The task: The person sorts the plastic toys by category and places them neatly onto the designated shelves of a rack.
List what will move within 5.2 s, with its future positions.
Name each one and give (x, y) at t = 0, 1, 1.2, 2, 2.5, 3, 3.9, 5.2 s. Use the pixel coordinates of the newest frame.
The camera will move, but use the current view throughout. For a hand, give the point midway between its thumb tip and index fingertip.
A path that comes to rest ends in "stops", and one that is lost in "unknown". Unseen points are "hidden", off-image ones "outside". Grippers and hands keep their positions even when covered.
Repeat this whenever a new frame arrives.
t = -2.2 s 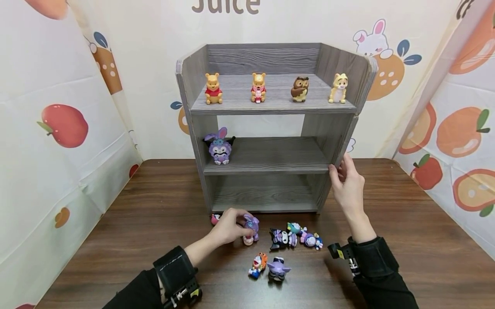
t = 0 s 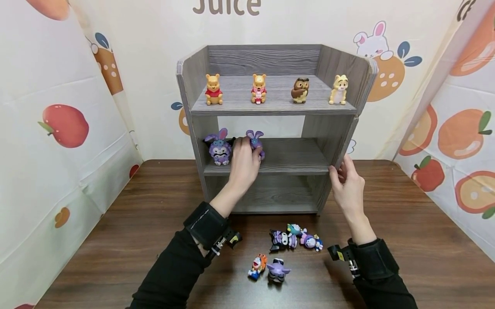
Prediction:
small purple pointy-eared Kuromi figurine: (278, 271) (278, 271) (278, 271) (278, 271) (278, 271) (278, 272) (280, 274) (292, 207)
left hand: (257, 145) (256, 142) (256, 142) (279, 189) (290, 247) (285, 275) (282, 278) (294, 210)

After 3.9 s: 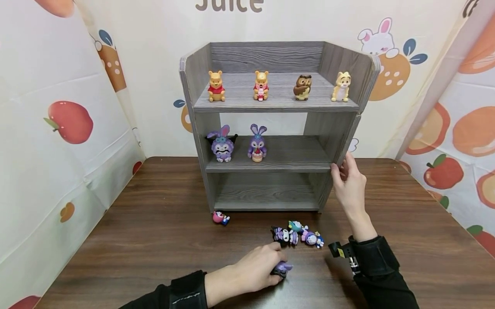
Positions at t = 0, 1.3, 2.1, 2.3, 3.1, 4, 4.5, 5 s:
small purple pointy-eared Kuromi figurine: (281, 270) (293, 204) (294, 163) (296, 157) (296, 153) stops
left hand: (283, 275) (296, 207) (296, 163) (297, 158) (296, 155) (295, 147) (256, 147) (198, 143)

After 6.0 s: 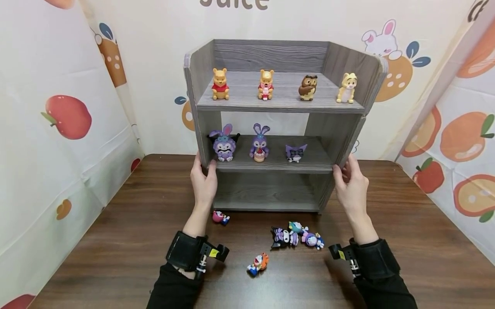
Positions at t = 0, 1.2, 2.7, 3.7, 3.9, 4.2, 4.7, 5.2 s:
black Kuromi figurine with purple bow: (285, 238) (285, 238) (281, 238) (304, 201) (313, 190) (325, 170) (324, 155) (323, 151)
right hand: (342, 158) (283, 214) (280, 245) (299, 203) (309, 191) (322, 169) (321, 152) (321, 148)

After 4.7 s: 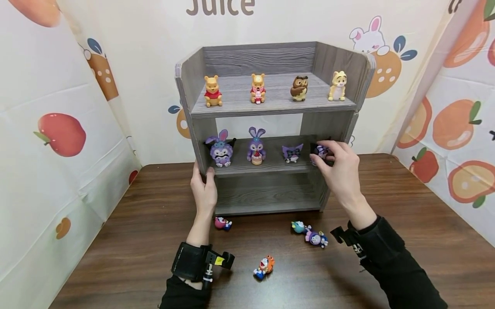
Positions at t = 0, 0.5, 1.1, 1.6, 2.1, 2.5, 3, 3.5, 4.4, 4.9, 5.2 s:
right hand: (317, 150) (316, 147) (316, 145) (320, 146) (321, 150) (311, 180) (308, 220) (313, 240) (313, 239) (315, 231) (320, 231)

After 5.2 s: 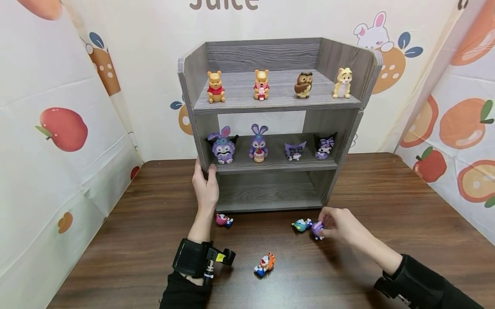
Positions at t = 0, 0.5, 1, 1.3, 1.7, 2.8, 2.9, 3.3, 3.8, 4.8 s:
small purple-hooded Doraemon figurine: (318, 230) (320, 231) (320, 231) (319, 232) (316, 222) (307, 195) stops
right hand: (322, 231) (324, 232) (319, 235) (321, 233) (317, 224) (311, 195) (312, 195) (311, 193) (308, 193) (298, 230)

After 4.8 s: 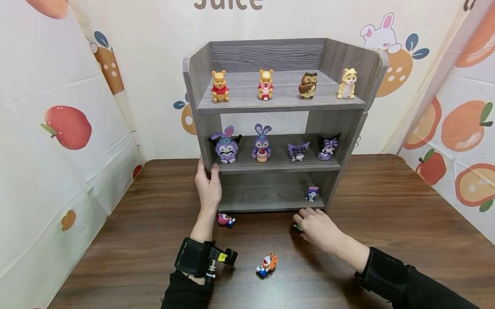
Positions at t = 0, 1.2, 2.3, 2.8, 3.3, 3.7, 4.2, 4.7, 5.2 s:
small teal-hooded Doraemon figurine: (299, 227) (300, 226) (306, 229) (306, 229) (305, 230) (306, 229) (306, 229) (299, 221) (291, 201)
right hand: (301, 230) (299, 228) (305, 231) (306, 232) (304, 230) (301, 230) (304, 233) (297, 223) (289, 202)

